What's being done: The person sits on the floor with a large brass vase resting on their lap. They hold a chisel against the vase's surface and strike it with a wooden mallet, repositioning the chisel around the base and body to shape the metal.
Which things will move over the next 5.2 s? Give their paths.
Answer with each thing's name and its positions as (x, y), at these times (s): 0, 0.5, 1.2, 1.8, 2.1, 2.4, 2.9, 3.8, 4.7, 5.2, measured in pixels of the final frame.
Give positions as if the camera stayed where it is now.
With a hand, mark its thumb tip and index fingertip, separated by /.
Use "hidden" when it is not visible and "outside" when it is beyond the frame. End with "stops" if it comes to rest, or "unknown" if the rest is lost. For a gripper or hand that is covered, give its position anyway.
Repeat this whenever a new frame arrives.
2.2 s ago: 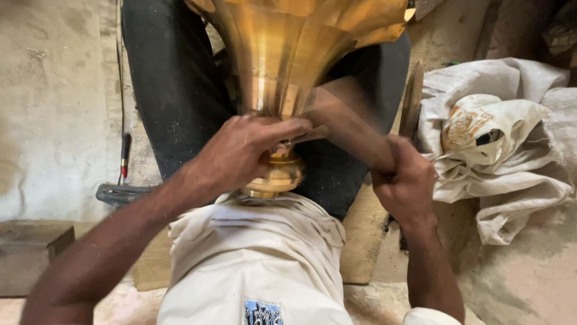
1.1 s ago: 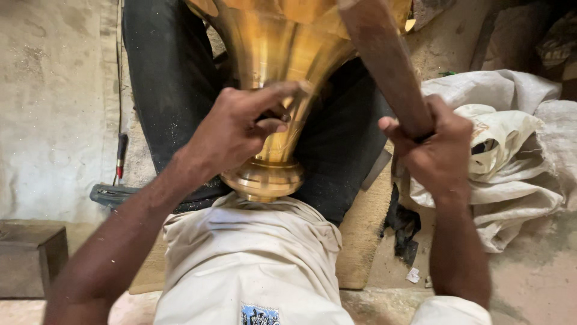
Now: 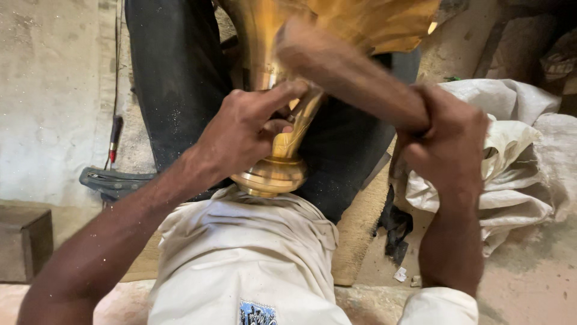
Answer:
wooden mallet: (356, 77) (292, 82) (316, 114) (321, 106) (343, 72) (371, 127) (389, 206) (279, 94) (351, 90) (371, 177)
small metal chisel: (302, 101) (261, 121) hidden hidden (290, 103) (317, 123) (336, 167) hidden (300, 116) (334, 160)
left hand: (279, 124)/(307, 83) (274, 125)/(260, 105) (267, 134)/(265, 131) (283, 126)/(270, 118) (294, 126)/(292, 100) (294, 133)/(328, 112) (310, 148)/(353, 160) (285, 135)/(279, 115) (296, 138)/(305, 114) (307, 151)/(339, 155)
right hand: (400, 118)/(402, 103) (388, 92)/(385, 65) (391, 120)/(386, 83) (395, 104)/(395, 70) (417, 119)/(417, 92) (386, 159)/(396, 143) (372, 177)/(379, 180) (396, 100)/(403, 75) (409, 133)/(415, 115) (375, 183)/(383, 180)

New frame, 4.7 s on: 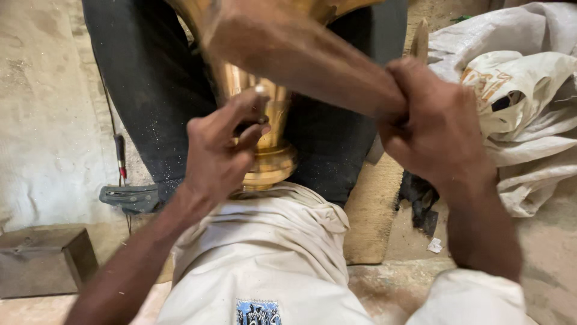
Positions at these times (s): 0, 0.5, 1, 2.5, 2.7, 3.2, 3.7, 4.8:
wooden mallet: (311, 63) (369, 151) (394, 195) (365, 81) (366, 84) (348, 44) (272, 72) outside
small metal chisel: (261, 104) (315, 142) (310, 163) (276, 115) (298, 110) (235, 117) (238, 126) (148, 104)
large fluted brass vase: (257, 68) (257, 68) (257, 68) (257, 68) (257, 68) (257, 68) (257, 68) (217, 34)
left hand: (265, 127)/(264, 100) (284, 138)/(320, 136) (283, 153)/(322, 159) (270, 131)/(276, 101) (261, 139)/(291, 103) (253, 130)/(226, 100) (255, 131)/(239, 121) (188, 105)/(156, 91)
right hand: (387, 97)/(387, 75) (375, 157)/(383, 153) (375, 153)/(387, 151) (409, 117)/(411, 100) (406, 129)/(406, 105) (376, 78)/(386, 59) (404, 74)/(403, 44) outside

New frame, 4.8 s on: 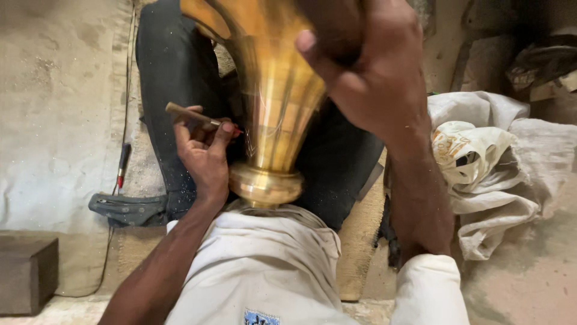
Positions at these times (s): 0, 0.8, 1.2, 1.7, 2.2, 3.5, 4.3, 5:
wooden mallet: (334, 23) (341, 89) (344, 69) (316, 45) (283, 66) (298, 98) (330, 105) (361, 107)
small metal chisel: (194, 116) (280, 109) (278, 106) (256, 105) (250, 113) (262, 130) (270, 121) (323, 121)
left hand: (228, 123)/(201, 108) (276, 131)/(287, 90) (273, 129)/(283, 93) (265, 130)/(251, 93) (264, 133)/(249, 106) (275, 145)/(262, 124) (282, 142)/(271, 112) (312, 137)/(332, 107)
right hand: (308, 39)/(339, 5) (353, 146)/(378, 102) (386, 104)/(390, 69) (354, 90)/(349, 48) (367, 90)/(355, 62) (367, 117)/(353, 80) (369, 145)/(375, 110) (392, 149)/(402, 121)

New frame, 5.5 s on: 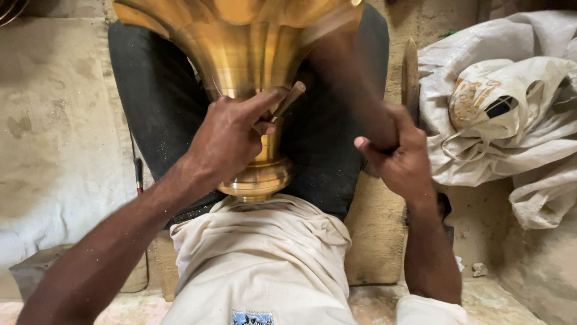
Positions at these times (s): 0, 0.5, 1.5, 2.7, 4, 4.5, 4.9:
wooden mallet: (356, 86) (389, 93) (333, 124) (351, 101) (374, 74) (405, 67) (351, 93)
small metal chisel: (287, 101) (294, 111) (288, 125) (256, 101) (282, 99) (286, 107) (286, 111)
left hand: (264, 125)/(286, 97) (270, 131)/(289, 105) (254, 138)/(289, 114) (255, 121)/(258, 79) (250, 126)/(278, 92) (254, 127)/(280, 103) (252, 130)/(283, 103)
right hand: (357, 138)/(374, 106) (351, 152)/(374, 124) (345, 172)/(360, 141) (344, 151)/(372, 123) (354, 124)/(372, 109) (353, 132)/(375, 110) (352, 145)/(369, 124)

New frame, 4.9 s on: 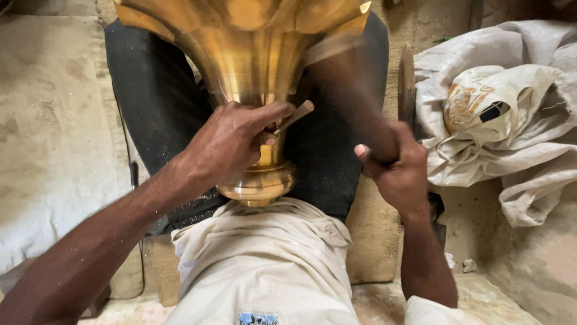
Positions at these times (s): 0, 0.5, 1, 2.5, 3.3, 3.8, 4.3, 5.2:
wooden mallet: (356, 99) (390, 100) (414, 94) outside (267, 76) (259, 90) (252, 86) (295, 48)
small metal chisel: (294, 117) (287, 122) (287, 125) (214, 104) (213, 122) (221, 133) (223, 127) (211, 119)
left hand: (259, 136)/(291, 109) (252, 140)/(284, 117) (250, 146)/(283, 121) (230, 128)/(205, 88) (230, 131)/(199, 103) (234, 140)/(208, 115) (239, 139)/(215, 121) (222, 142)/(207, 119)
right hand: (357, 150)/(373, 130) (354, 148)/(372, 130) (353, 155)/(370, 137) (342, 52)/(351, 9) (345, 64)/(330, 43) (345, 82)/(316, 54) (343, 93)/(312, 47) (339, 113)/(348, 76)

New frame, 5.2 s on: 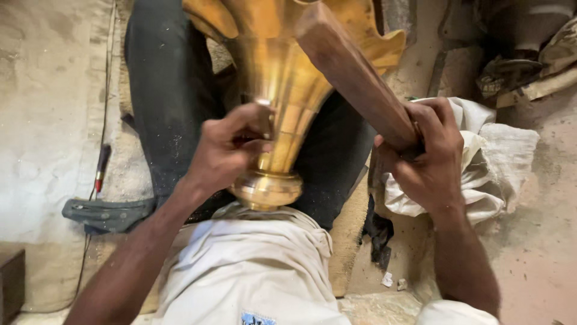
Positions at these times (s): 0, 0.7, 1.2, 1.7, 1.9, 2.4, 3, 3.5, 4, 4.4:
wooden mallet: (359, 79) (332, 114) (340, 140) (367, 137) (376, 148) (335, 164) (366, 128) (377, 108) (339, 122) (325, 112)
small metal chisel: (267, 120) (288, 133) (288, 142) (299, 147) (297, 152) (285, 152) (325, 128) (319, 130) (305, 140) (295, 146)
left hand: (267, 143)/(266, 119) (271, 147)/(293, 117) (265, 154)/(298, 132) (270, 157)/(300, 143) (267, 159)/(302, 148) (263, 156)/(297, 146) (314, 148)/(333, 115) (310, 147)/(325, 118) (303, 149)/(309, 123) (302, 156)/(297, 148)
right hand: (381, 139)/(399, 112) (384, 154)/(385, 126) (372, 172)/(381, 149) (361, 179)/(378, 163) (357, 183)/(378, 163) (353, 191)/(363, 172) (364, 167)/(384, 152) (383, 142)/(393, 124) (397, 148)/(398, 124) (387, 152)/(395, 130)

